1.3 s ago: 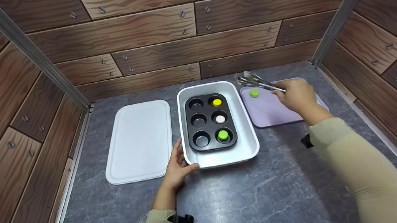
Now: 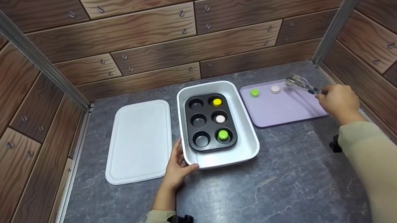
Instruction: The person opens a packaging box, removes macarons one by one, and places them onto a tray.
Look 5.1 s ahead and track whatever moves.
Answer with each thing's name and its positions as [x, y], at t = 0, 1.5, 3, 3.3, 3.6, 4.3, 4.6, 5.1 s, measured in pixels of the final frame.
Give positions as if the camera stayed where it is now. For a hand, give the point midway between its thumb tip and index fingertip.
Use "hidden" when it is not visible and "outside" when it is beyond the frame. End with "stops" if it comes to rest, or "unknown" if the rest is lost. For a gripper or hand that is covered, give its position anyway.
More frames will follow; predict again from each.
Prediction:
metal tongs: [308, 87] [309, 89] [261, 98] [255, 107] [248, 119] [246, 130] stops
right hand: [320, 96] [322, 99] [276, 107] [270, 114] [264, 125] [261, 134] stops

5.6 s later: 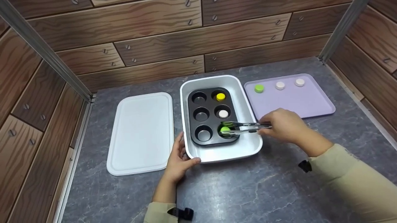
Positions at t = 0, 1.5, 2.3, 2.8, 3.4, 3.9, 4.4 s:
metal tongs: [247, 127] [248, 122] [260, 109] [272, 99] [284, 100] [287, 102] [286, 106]
green macaron: [225, 131] [225, 124] [234, 108] [246, 96] [261, 96] [265, 98] [267, 104]
right hand: [263, 132] [265, 129] [276, 116] [290, 108] [302, 109] [303, 111] [303, 116]

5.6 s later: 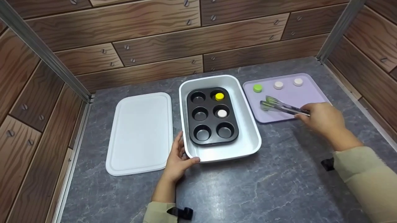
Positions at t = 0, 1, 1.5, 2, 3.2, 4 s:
metal tongs: [285, 107] [255, 105] [245, 111] [241, 109] [238, 110] [243, 108]
right hand: [300, 118] [270, 113] [261, 118] [256, 115] [254, 117] [259, 115]

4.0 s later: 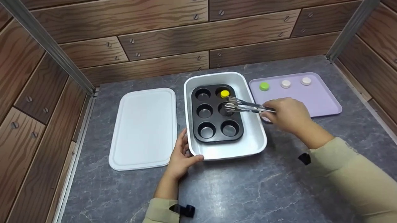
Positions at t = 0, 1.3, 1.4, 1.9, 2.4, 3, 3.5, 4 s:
metal tongs: [249, 107] [282, 89] [284, 88] [300, 85] [308, 90] [313, 99] stops
pale pink macaron: [230, 107] [257, 85] [259, 84] [277, 81] [287, 86] [292, 96] [292, 101] [292, 102]
right hand: [266, 114] [299, 99] [301, 97] [317, 95] [327, 101] [330, 110] [327, 114] [327, 112]

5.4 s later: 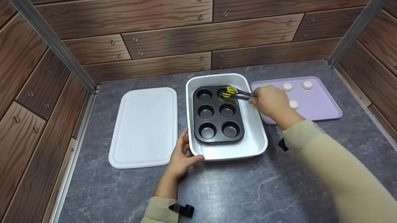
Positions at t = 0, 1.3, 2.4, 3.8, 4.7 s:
metal tongs: [241, 95] [237, 94] [240, 94] [283, 88] [313, 91]
yellow macaron: [226, 94] [225, 94] [225, 92] [263, 82] [294, 84]
right hand: [257, 104] [252, 103] [257, 104] [298, 99] [327, 102]

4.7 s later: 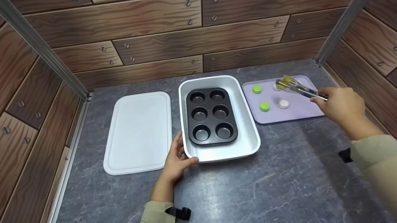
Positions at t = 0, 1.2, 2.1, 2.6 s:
metal tongs: [302, 89] [317, 103] [320, 96] [314, 108]
yellow macaron: [283, 84] [302, 100] stops
right hand: [316, 99] [334, 113] [337, 108] [326, 122]

